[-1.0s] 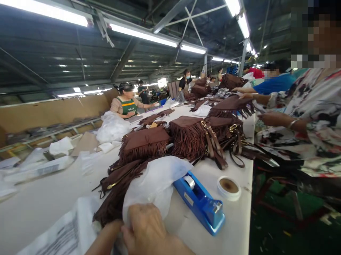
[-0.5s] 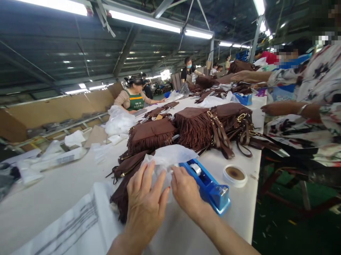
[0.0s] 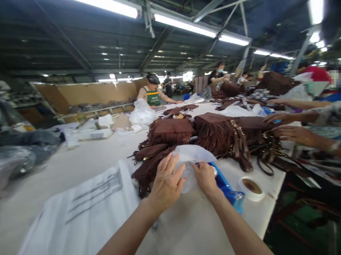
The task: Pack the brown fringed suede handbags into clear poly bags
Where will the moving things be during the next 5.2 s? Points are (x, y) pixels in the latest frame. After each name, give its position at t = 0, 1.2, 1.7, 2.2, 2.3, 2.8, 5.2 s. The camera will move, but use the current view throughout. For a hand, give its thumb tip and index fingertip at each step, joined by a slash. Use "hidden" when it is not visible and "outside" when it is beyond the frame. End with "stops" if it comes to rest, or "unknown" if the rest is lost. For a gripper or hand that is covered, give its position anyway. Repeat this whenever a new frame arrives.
brown fringed suede handbag: (170, 131) (174, 131) (152, 117) outside outside outside hidden
right hand: (196, 163)/(197, 169) (165, 130)/(167, 127) (155, 93)/(151, 94) unknown

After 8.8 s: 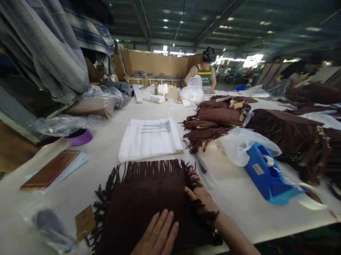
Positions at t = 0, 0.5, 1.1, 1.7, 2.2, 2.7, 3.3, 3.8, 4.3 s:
brown fringed suede handbag: (152, 209) (143, 211) (145, 213) (152, 211) (148, 209) (147, 210) (141, 209) stops
left hand: (166, 245)/(177, 226) (170, 254)/(177, 235) outside/(155, 248) outside/(102, 233) outside/(92, 217) outside outside outside outside

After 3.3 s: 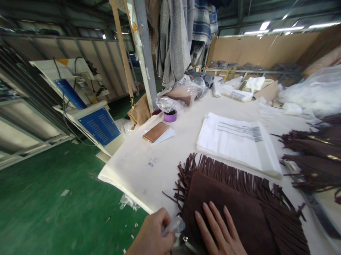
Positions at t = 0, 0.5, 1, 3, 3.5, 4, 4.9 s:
brown fringed suede handbag: (232, 212) (231, 210) (232, 212) hidden (248, 221) (255, 224) (250, 180)
left hand: (168, 238)/(171, 232) (177, 242)/(177, 234) (179, 224)/(176, 228) unknown
right hand: (203, 235)/(197, 214) (217, 234)/(201, 216) (216, 238)/(201, 215) unknown

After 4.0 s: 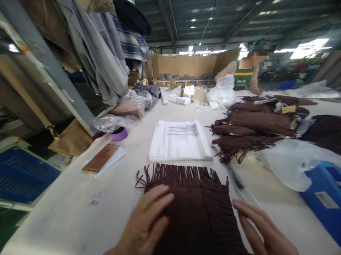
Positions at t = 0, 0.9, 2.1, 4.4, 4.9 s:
brown fringed suede handbag: (186, 216) (187, 173) (183, 216) (180, 191) (180, 191)
small translucent plastic sheet: hidden hidden hidden (319, 182) (251, 232)
left hand: (162, 216)/(168, 195) (178, 166)/(184, 175) (154, 247)/(164, 216) unknown
right hand: (239, 225)/(231, 207) (205, 167)/(195, 175) (222, 238)/(213, 207) (340, 197)/(338, 207) (291, 253)/(275, 233)

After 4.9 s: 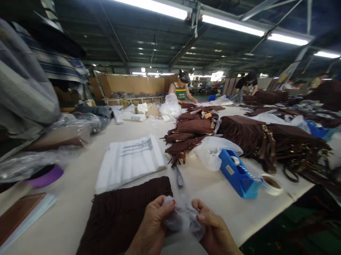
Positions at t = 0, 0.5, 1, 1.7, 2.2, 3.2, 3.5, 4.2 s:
brown fringed suede handbag: (125, 216) (125, 216) (125, 216) (125, 216) (125, 216) (128, 209) (126, 205) (126, 198)
small translucent plastic sheet: (182, 220) (147, 233) (136, 227) (134, 209) (137, 213) (137, 207) stops
left hand: (178, 202)/(174, 208) (136, 233)/(128, 233) (120, 216)/(117, 211) (113, 208)/(122, 192) (138, 227)/(142, 195) (107, 181)/(104, 191) (111, 178)/(112, 185) (106, 218)/(116, 198)
right hand: (199, 220)/(195, 210) (163, 231)/(153, 218) (142, 214)/(151, 202) (147, 192)/(144, 184) (143, 216)/(143, 192) (124, 183)/(128, 191) (116, 179)/(115, 186) (143, 175)/(138, 173)

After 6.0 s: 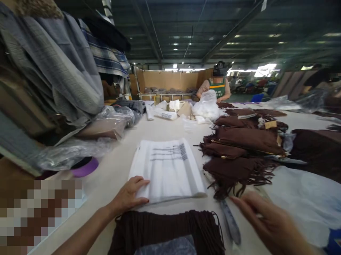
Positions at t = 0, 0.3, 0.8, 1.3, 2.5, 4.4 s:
left hand: (148, 199)/(150, 182) (146, 190)/(150, 182) (165, 187)/(165, 185) (155, 177)/(159, 180) (125, 188)/(120, 191) unknown
right hand: (234, 208)/(240, 215) (175, 196)/(172, 196) (172, 187)/(175, 186) (173, 179)/(175, 184) (204, 191)/(210, 191) unknown

